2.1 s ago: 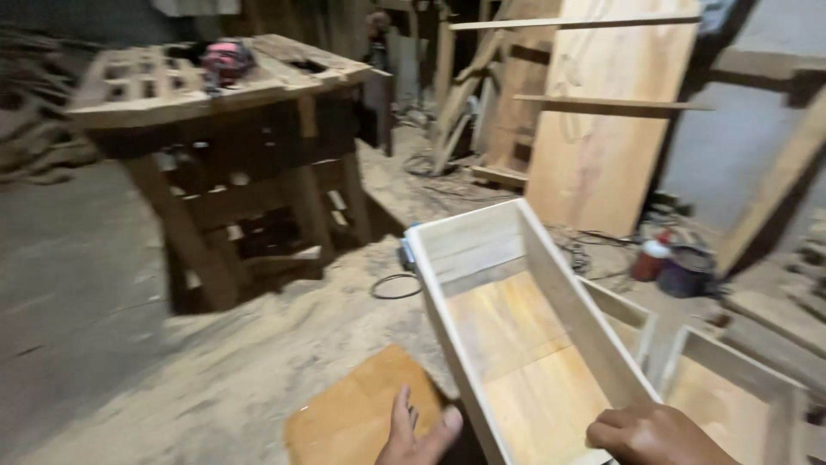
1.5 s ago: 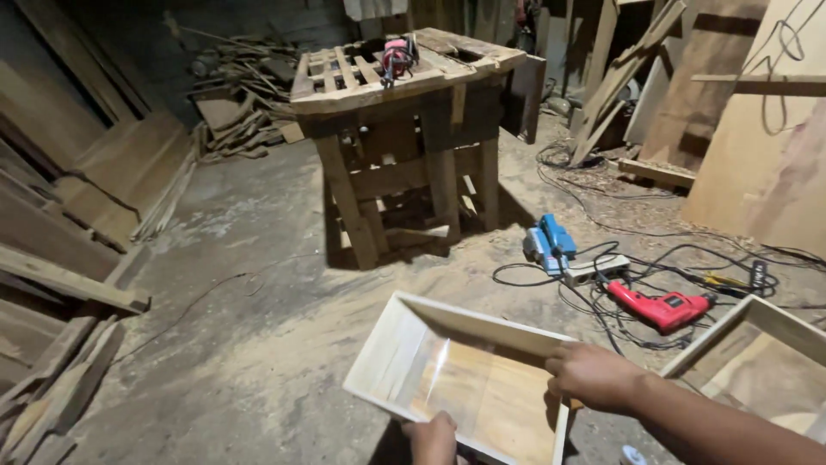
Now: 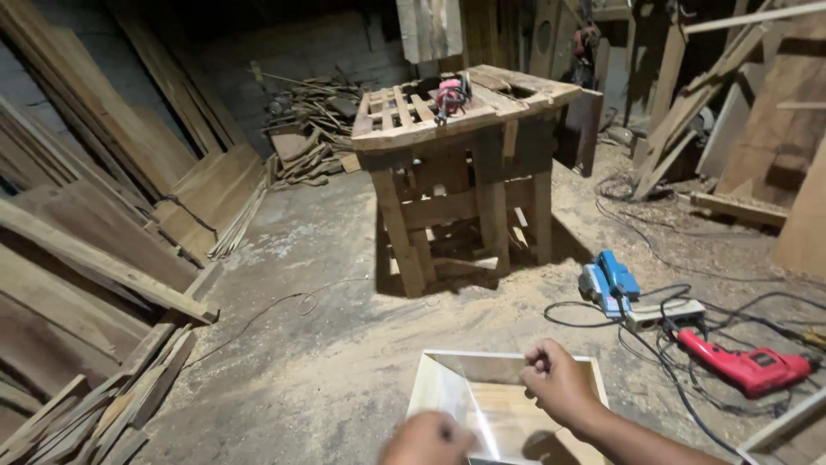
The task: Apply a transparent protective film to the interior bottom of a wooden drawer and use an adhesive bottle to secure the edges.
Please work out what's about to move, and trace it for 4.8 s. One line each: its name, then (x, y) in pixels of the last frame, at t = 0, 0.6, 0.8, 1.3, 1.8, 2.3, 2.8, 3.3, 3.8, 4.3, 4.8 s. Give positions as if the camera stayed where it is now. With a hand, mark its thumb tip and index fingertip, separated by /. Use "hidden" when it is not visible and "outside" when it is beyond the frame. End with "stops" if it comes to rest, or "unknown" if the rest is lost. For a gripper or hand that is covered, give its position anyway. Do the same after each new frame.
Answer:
transparent plastic film sheet: (497, 413) (421, 348) (423, 335) (413, 319) (385, 310) (391, 361) (430, 321) (396, 344) (404, 401) (334, 369) (374, 327)
left hand: (473, 442)/(458, 450) (400, 352)/(392, 318) unknown
right hand: (527, 376)/(526, 366) (418, 395)/(414, 391) (410, 356)/(406, 338) (396, 308)/(392, 256) (417, 272)/(422, 298) (400, 353)/(405, 365) (468, 266)/(459, 299) (445, 295)/(449, 328) (395, 350)/(409, 378) (452, 357)/(467, 361) (442, 337)/(441, 318)

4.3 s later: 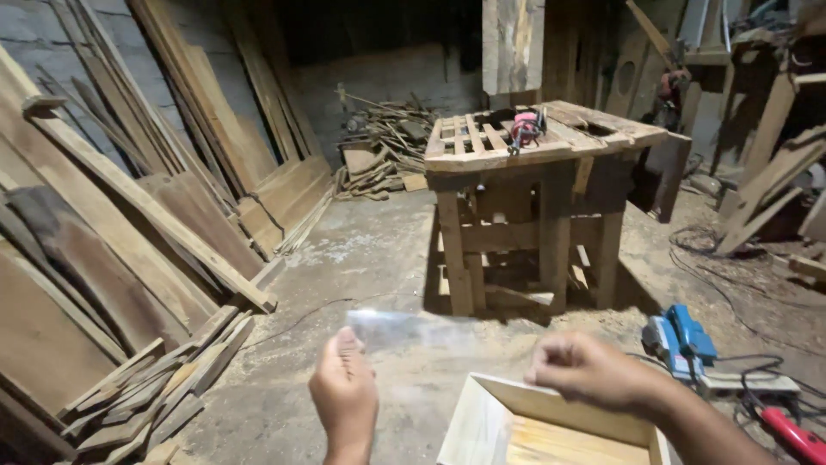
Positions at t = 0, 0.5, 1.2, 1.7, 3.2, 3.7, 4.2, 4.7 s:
transparent plastic film sheet: (416, 368) (455, 336) (505, 355) (503, 420) (539, 444) outside outside outside
left hand: (347, 334)/(367, 349) (390, 373)/(404, 364) (471, 393)/(466, 371) (448, 384)/(441, 366) (481, 428)/(499, 452) outside/(561, 410) outside/(557, 397) outside/(557, 426)
right hand: (530, 379)/(545, 385) (524, 357)/(518, 340) (542, 376)/(533, 369) (533, 420)/(527, 422) (504, 413)/(486, 338) (565, 341)/(555, 389) (724, 362)/(727, 345) (608, 427)/(592, 403)

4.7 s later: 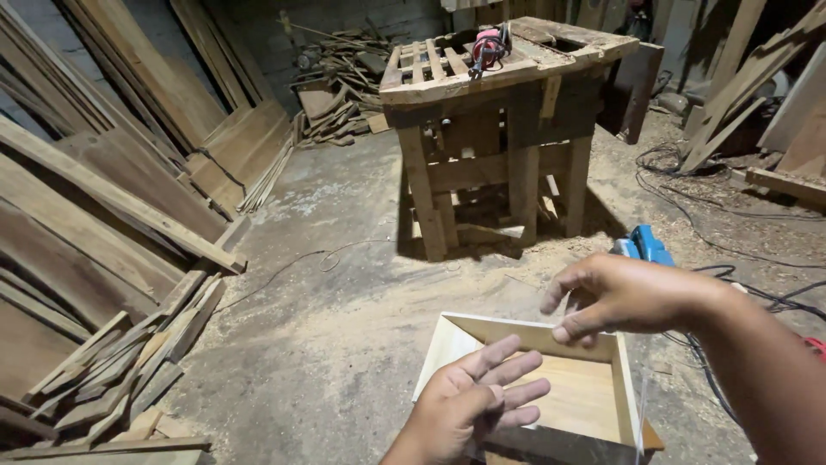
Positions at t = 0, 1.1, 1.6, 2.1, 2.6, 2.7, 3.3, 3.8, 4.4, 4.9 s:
transparent plastic film sheet: (568, 407) (517, 377) (505, 352) (502, 297) (504, 280) (503, 285) (499, 340) (493, 340) (480, 364) (536, 375)
left hand: (495, 397)/(516, 345) (442, 344)/(457, 345) (502, 369)/(492, 311) (517, 390)/(537, 359) (523, 374)/(521, 368) (521, 369)/(516, 359) (460, 340)/(475, 339) (474, 344)/(485, 323) (500, 379)/(521, 349) (481, 358)/(499, 340)
right hand: (564, 340)/(550, 319) (536, 297)/(566, 318) (513, 307)/(522, 329) (522, 257)/(523, 285) (532, 246)/(531, 274) (530, 250)/(529, 276) (510, 286)/(518, 299) (488, 287)/(490, 240) (496, 294)/(531, 313) (645, 263)/(668, 205)

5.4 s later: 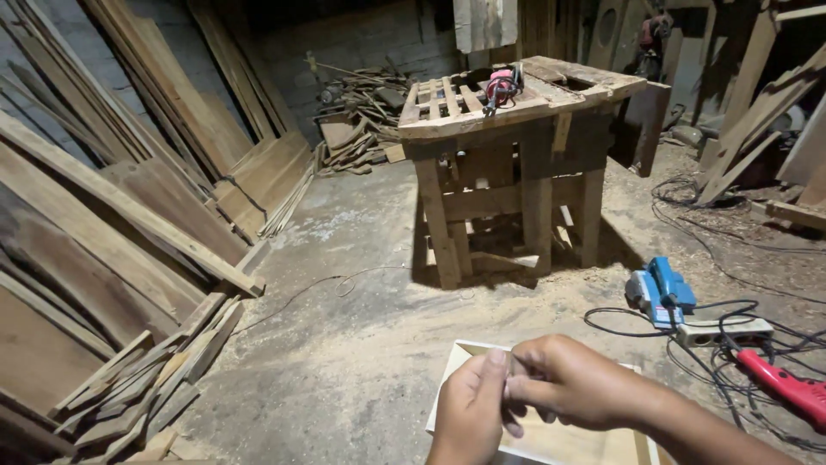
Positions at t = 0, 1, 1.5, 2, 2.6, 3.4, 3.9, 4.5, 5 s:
transparent plastic film sheet: (529, 400) (486, 377) (481, 375) (511, 378) (503, 313) (529, 371) (533, 286) (470, 362) (486, 358)
left hand: (495, 352)/(520, 383) (412, 335)/(427, 346) (421, 327)/(435, 346) (482, 375)/(474, 395) (462, 333)/(440, 303) (489, 393)/(489, 404) (426, 341)/(442, 344) (415, 335)/(437, 292) (428, 339)/(457, 300)
right hand: (506, 391)/(527, 404) (544, 383)/(581, 397) (586, 293)/(587, 297) (541, 333)/(546, 354) (557, 294)/(532, 290) (559, 307)/(550, 319) (603, 249)/(589, 259) (450, 410)/(440, 393) (448, 406)/(433, 356)

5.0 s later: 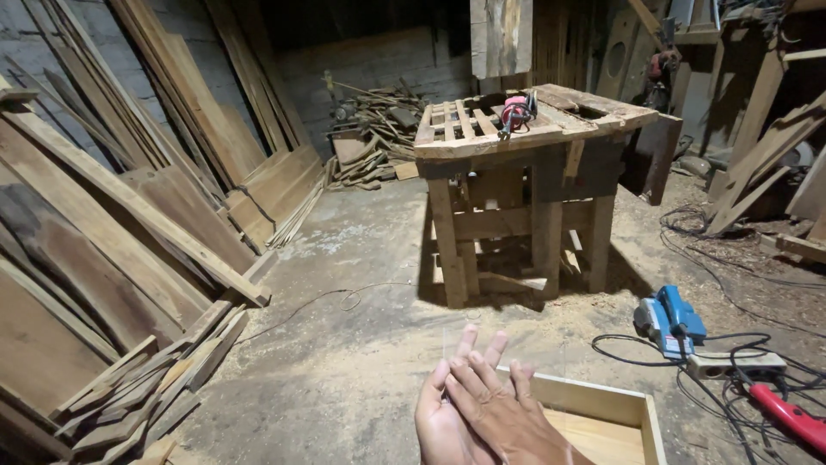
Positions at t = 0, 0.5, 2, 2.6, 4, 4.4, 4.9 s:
transparent plastic film sheet: (503, 387) (501, 396) (530, 376) (464, 352) (519, 314) (504, 343) (502, 413)
left hand: (446, 366)/(475, 327) (480, 388)/(497, 365) (492, 382)/(508, 367) (398, 348)/(410, 332) (520, 394)/(516, 382) (398, 349)/(402, 347) outside/(480, 333)
right hand: (463, 436)/(447, 382) (490, 428)/(469, 357) (531, 340)/(505, 311) (497, 389)/(498, 400) (546, 336)/(535, 372) (543, 353)/(544, 389) (515, 416)/(536, 441)

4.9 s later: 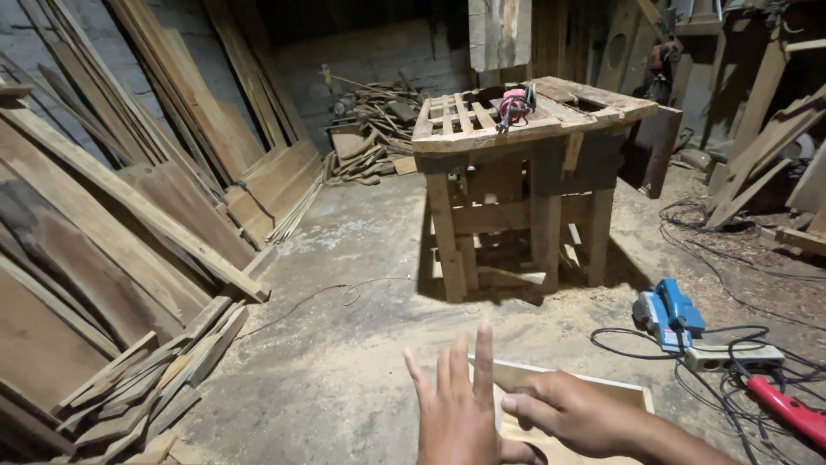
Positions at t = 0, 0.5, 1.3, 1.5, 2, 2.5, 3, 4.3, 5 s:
light wooden drawer: (552, 426) (552, 426) (552, 426) (552, 426) (552, 426) (552, 426) (552, 426) (552, 426) (560, 444)
transparent plastic film sheet: (497, 400) (504, 404) (500, 407) (498, 375) (468, 375) (522, 403) (550, 422) (524, 392) (577, 343)
left hand: (531, 452)/(475, 322) (470, 355)/(469, 388) (415, 342)/(413, 336) (401, 343)/(421, 370) (440, 355)/(442, 333) (532, 447)/(542, 438) (516, 440)/(562, 434) (473, 384)/(476, 371) (453, 430)/(430, 420)
right hand: (510, 404)/(530, 428) (537, 403)/(554, 421) (552, 393)/(576, 411) (554, 365)/(567, 384) (505, 412)/(487, 367) (522, 374)/(489, 319) (576, 314)/(599, 349) (562, 371)/(571, 375) (611, 345)/(597, 334)

